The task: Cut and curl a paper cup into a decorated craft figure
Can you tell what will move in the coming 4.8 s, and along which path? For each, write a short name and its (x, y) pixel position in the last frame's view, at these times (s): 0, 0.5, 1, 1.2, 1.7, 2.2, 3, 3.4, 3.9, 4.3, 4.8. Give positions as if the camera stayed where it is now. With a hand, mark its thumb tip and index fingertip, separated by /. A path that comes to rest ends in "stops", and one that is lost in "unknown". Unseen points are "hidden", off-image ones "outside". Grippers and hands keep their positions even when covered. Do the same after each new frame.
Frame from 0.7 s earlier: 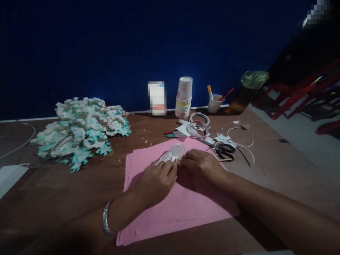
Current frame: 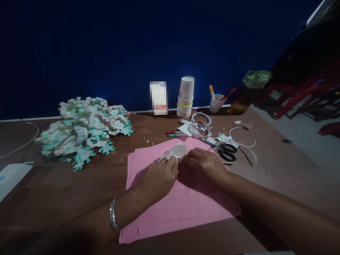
white paper cup cut into strips: (178, 152) (178, 151) (178, 151) (178, 151) (173, 152) (174, 151) (172, 151) (171, 148) stops
thin wooden skewer: (227, 164) (229, 166) (230, 165) (230, 163) (233, 159) (223, 158) (224, 156) (224, 164) (223, 166) (222, 164) (222, 162)
left hand: (175, 170)/(175, 164) (175, 169)/(176, 166) (175, 167)/(174, 167) (174, 167)/(174, 167) (169, 163)/(169, 167) (172, 163)/(170, 166) (174, 171)/(173, 172) (172, 167)/(169, 173) (169, 167)/(173, 170) (169, 168)/(173, 174) (168, 168)/(171, 172)
right hand: (188, 163)/(185, 165) (188, 160)/(186, 164) (190, 159)/(187, 161) (191, 159)/(188, 161) (192, 158)/(194, 161) (186, 160)/(180, 161) (184, 158)/(180, 152) (185, 166)/(183, 166) (182, 172)/(178, 168) (180, 169)/(178, 169) (180, 168)/(178, 168)

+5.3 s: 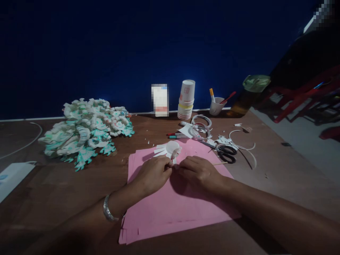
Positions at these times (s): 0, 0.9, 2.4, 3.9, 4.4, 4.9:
thin wooden skewer: (219, 164) (219, 164) (223, 170) (220, 164) stops
right hand: (180, 171)/(177, 172) (180, 177)/(177, 171) (182, 171)/(179, 170) (181, 179)/(177, 171) (182, 173)/(180, 171) (183, 170)/(179, 169)

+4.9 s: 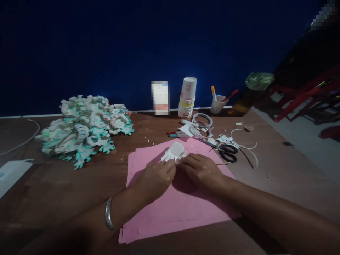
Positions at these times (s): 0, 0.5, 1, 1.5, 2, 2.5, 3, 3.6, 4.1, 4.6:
thin wooden skewer: (221, 164) (222, 165) (224, 167) (223, 166) (223, 166) (225, 165) (226, 166) (190, 165) (185, 166) (187, 165)
left hand: (171, 169)/(171, 175) (171, 169)/(170, 174) (172, 168)/(172, 172) (172, 170)/(173, 163) (170, 169)/(173, 167) (173, 169)/(176, 161) (170, 164)/(174, 161) (169, 162)/(168, 167) (176, 165)/(176, 158) (172, 170)/(172, 169)
right hand: (184, 169)/(179, 168) (183, 167)/(182, 169) (185, 166)/(185, 170) (186, 165)/(185, 168) (189, 166)/(186, 169) (189, 165)/(187, 165) (188, 160)/(188, 163) (191, 161)/(184, 154) (183, 168)/(182, 160) (187, 162)/(185, 158)

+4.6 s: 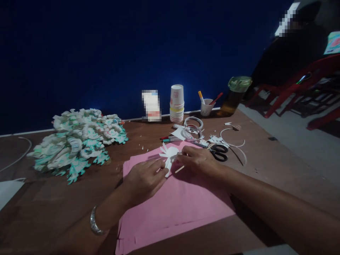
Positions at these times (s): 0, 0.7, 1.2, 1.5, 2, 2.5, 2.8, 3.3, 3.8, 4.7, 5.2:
thin wooden skewer: (181, 169) (215, 166) (217, 167) (216, 166) (214, 165) (218, 167) (217, 167) (217, 167) (221, 175) (219, 171) (216, 166)
left hand: (166, 176)/(166, 174) (166, 171)/(162, 177) (167, 173)/(166, 177) (168, 173)/(166, 179) (166, 178)/(168, 179) (167, 180)/(163, 186) (167, 177)/(164, 183) (167, 178)/(171, 181) (165, 176)/(169, 181) (166, 178)/(168, 186) (169, 177)/(170, 182)
right hand: (181, 165)/(179, 162) (182, 179)/(175, 171) (179, 177)/(175, 175) (178, 176)/(176, 177) (178, 173)/(175, 177) (180, 174)/(180, 179) (179, 175)/(176, 179) (177, 179)/(175, 179) (180, 176)/(177, 177) (180, 176)/(180, 182) (179, 173)/(178, 177)

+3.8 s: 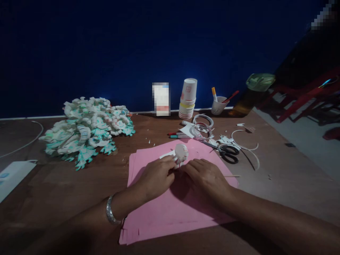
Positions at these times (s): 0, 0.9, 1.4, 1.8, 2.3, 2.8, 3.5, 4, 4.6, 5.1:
thin wooden skewer: (231, 176) (228, 172) (225, 166) (228, 172) (230, 172) (229, 172) (229, 171) (226, 164) (227, 165) (228, 167)

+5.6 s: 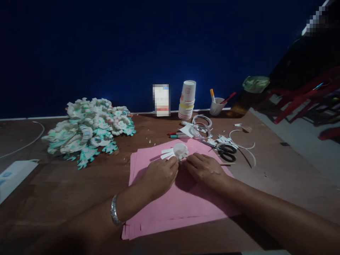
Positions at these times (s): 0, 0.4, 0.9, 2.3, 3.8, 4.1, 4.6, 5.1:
thin wooden skewer: (226, 165) (226, 162) (228, 166) (232, 166) (229, 174) (225, 167) (223, 167) (219, 163)
left hand: (177, 169)/(177, 169) (176, 171)/(177, 170) (176, 169)/(175, 167) (176, 168)/(175, 160) (174, 169)/(171, 173) (173, 170)/(172, 175) (172, 170)/(173, 174) (167, 169)/(173, 173)
right hand: (188, 165)/(185, 166) (187, 165)/(184, 165) (189, 163)/(188, 165) (195, 158)/(194, 163) (185, 170)/(183, 171) (184, 169)/(183, 174) (183, 172)/(181, 173) (182, 172)/(181, 175)

